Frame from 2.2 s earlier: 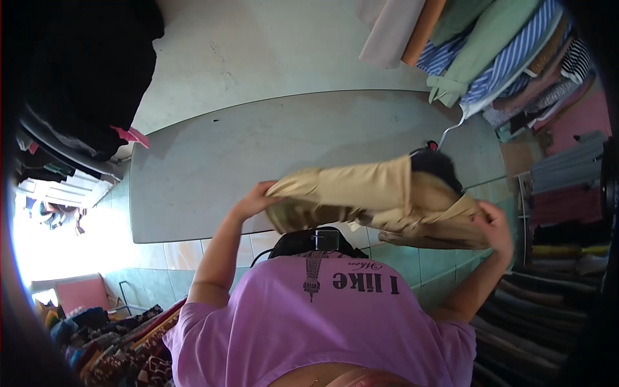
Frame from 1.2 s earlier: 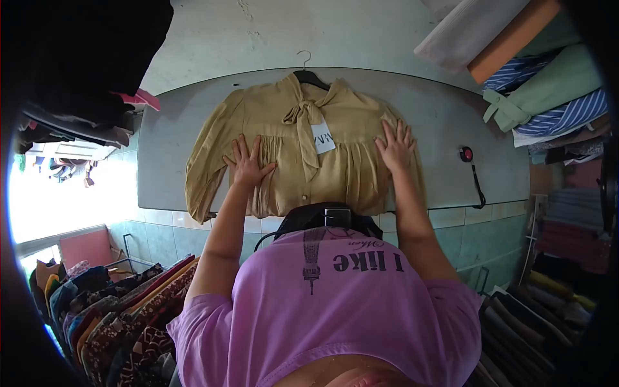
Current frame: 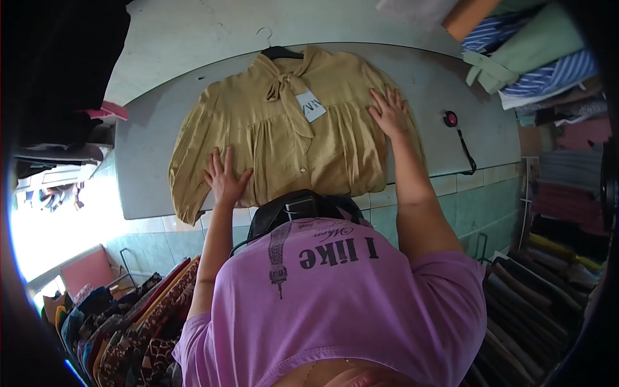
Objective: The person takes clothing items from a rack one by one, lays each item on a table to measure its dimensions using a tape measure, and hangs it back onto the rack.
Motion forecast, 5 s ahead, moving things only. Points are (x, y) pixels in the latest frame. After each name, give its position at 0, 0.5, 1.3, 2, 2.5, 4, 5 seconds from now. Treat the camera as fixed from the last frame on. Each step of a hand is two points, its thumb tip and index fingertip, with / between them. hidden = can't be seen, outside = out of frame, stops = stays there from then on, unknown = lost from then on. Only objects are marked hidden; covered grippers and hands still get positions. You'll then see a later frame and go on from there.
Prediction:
black and pink tape measure: (450, 119) (447, 120) (290, 111) (290, 111) (360, 92) (518, 205) (492, 136)
left hand: (247, 170)/(227, 147) (199, 140)/(192, 126) (274, 115)/(282, 116) (226, 125)/(223, 125) (229, 133)/(228, 126) (232, 135)/(220, 122) (270, 150)/(256, 132)
right hand: (370, 107)/(375, 90) (445, 122)/(449, 109) (289, 117)/(287, 106) (290, 114)/(290, 107) (358, 100)/(358, 91) (510, 196)/(513, 193) (483, 134)/(486, 135)

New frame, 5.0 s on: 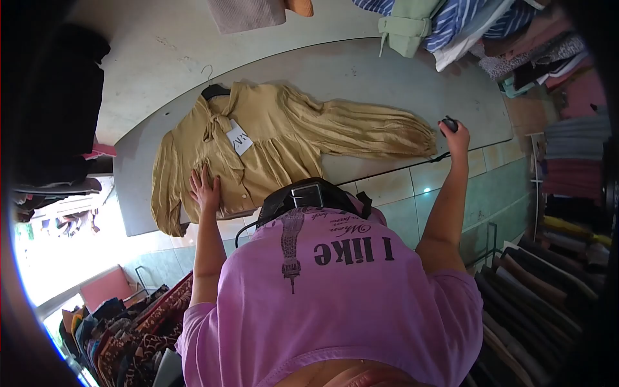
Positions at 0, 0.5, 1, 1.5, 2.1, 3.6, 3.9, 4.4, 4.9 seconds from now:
tan bow-neck blouse on black hanger: (256, 150) (258, 146) (270, 150) (270, 150) (270, 150) (270, 150) (270, 150) (270, 150) (283, 144)
black and pink tape measure: (450, 125) (442, 122) (277, 91) (264, 84) hidden (451, 127) (457, 131) (455, 135) (430, 133)
left hand: (217, 178)/(204, 165) (232, 120)/(227, 107) (262, 91)/(268, 93) (250, 84)/(252, 86) (238, 86)/(236, 86) (277, 83)/(272, 83) (274, 81)/(268, 82) (278, 76)/(271, 73) (323, 113)/(334, 92)
right hand: (438, 124)/(445, 124) (433, 117)/(437, 117) (275, 95)/(275, 83) (264, 84)/(262, 75) (294, 80)/(297, 68) (447, 135)/(449, 126) (454, 141)/(455, 132) (451, 139)/(453, 130) (428, 128)/(432, 128)

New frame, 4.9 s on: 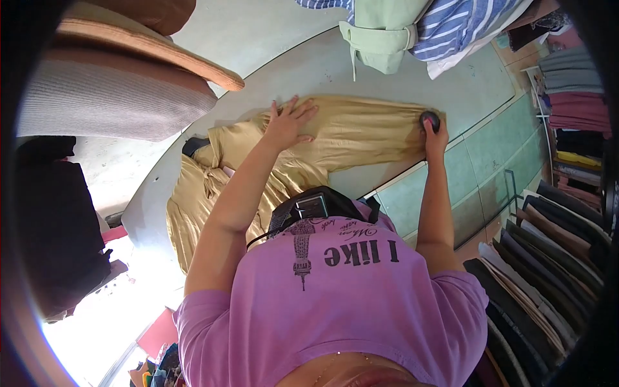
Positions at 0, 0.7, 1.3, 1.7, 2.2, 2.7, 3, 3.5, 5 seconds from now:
tan bow-neck blouse on black hanger: (280, 169) (279, 163) (279, 163) (279, 163) (279, 163) (279, 163) (254, 173) (245, 195) (249, 172)
black and pink tape measure: (429, 121) (342, 129) (339, 142) (345, 154) (353, 170) (354, 170) (372, 165) (329, 196) (403, 186)
left hand: (310, 136)/(315, 108) (330, 117)/(333, 119) (301, 87)/(299, 84) (302, 89)/(302, 85) (300, 95)/(304, 85) (297, 95)/(300, 82) (215, 126)/(206, 115) (183, 197)/(172, 192) (190, 254)/(176, 256)
right hand: (426, 117)/(430, 115) (338, 131)/(346, 122) (335, 145)/(347, 139) (341, 158)/(353, 152) (349, 172)/(359, 169) (349, 172)/(359, 167) (367, 164)/(372, 161) (320, 194)/(322, 191) (399, 180)/(402, 175)

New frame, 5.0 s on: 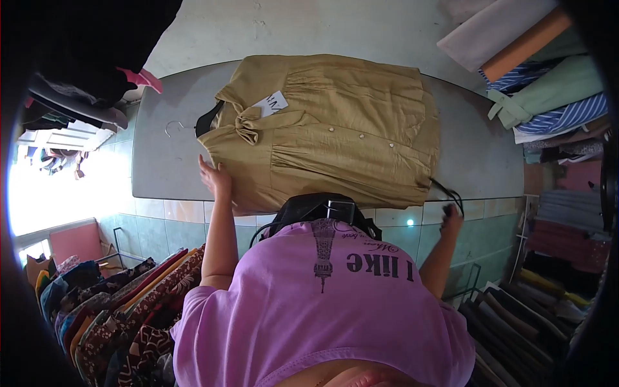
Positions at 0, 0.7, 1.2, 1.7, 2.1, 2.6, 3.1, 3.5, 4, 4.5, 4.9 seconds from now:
tan bow-neck blouse on black hanger: (324, 134) (322, 130) (322, 130) (322, 130) (322, 130) (322, 130) (322, 130) (322, 130) (327, 129) (338, 130) (353, 134)
black and pink tape measure: (449, 210) (401, 164) (310, 155) (321, 151) (336, 147) (434, 162) (445, 163) (444, 163) (445, 163) (545, 166) (490, 155)
left hand: (218, 164)/(199, 154) (260, 140)/(260, 129) (287, 151)/(289, 152) (212, 128)/(209, 125) (216, 135)/(214, 129) (218, 135)/(214, 126) (217, 136)/(213, 127) (216, 135)/(213, 126) (219, 157)/(202, 150) (235, 169)/(224, 160) (280, 188)/(271, 189)
right hand: (451, 203)/(450, 203) (395, 160)/(397, 153) (306, 160)/(307, 149) (316, 154)/(318, 145) (335, 150)/(336, 143) (432, 165)/(435, 158) (443, 168)/(444, 160) (443, 168)/(444, 159) (444, 168)/(447, 161) (537, 161)/(543, 161) (489, 155)/(498, 151)

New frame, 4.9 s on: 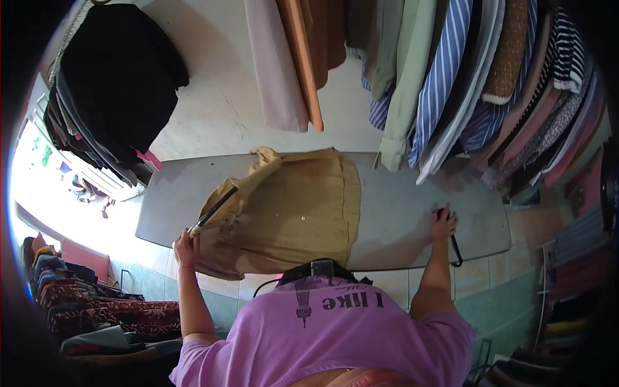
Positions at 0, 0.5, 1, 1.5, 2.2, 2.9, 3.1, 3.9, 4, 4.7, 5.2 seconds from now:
tan bow-neck blouse on black hanger: (280, 213) (309, 201) (433, 153) (422, 30) (324, 131) stops
light green collared blouse on black hanger: (408, 77) (408, 77) (408, 77) (419, 61) (436, 34) outside (525, 64) (494, 306) (480, 317) (320, 254) (283, 230)
left hand: (195, 235)/(190, 234) (259, 169)/(250, 162) (294, 143)/(292, 130) (254, 237)/(234, 218) (254, 237)/(234, 219) (253, 238)/(232, 219) (251, 238)/(234, 220) (355, 246)/(364, 192) (367, 270)/(384, 225) (181, 267)/(182, 261) (217, 225)/(206, 207)
right hand: (440, 214)/(452, 205) (419, 193)/(426, 169) unknown

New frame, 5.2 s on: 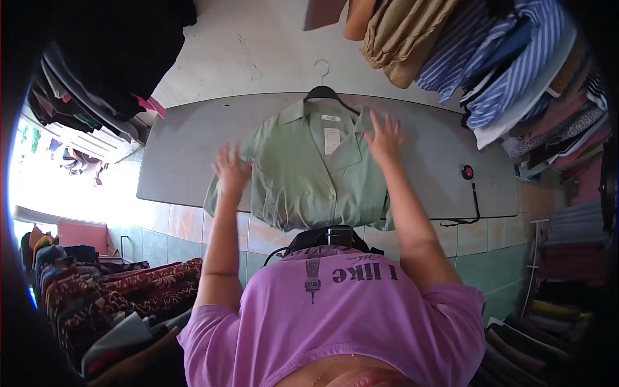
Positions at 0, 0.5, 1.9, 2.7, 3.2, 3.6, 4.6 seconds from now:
black and pink tape measure: (467, 172) (467, 172) (317, 170) (368, 168) (398, 175) (398, 174) (430, 244)
left hand: (251, 165)/(237, 144) (272, 175)/(263, 156) (302, 164)/(305, 164) (260, 158)/(256, 158) stops
right hand: (368, 138)/(376, 115) (366, 161)/(372, 144) (312, 166)/(311, 156) (364, 167)/(365, 159) (395, 176)/(396, 167) (395, 176)/(396, 167) (435, 233)/(440, 225)

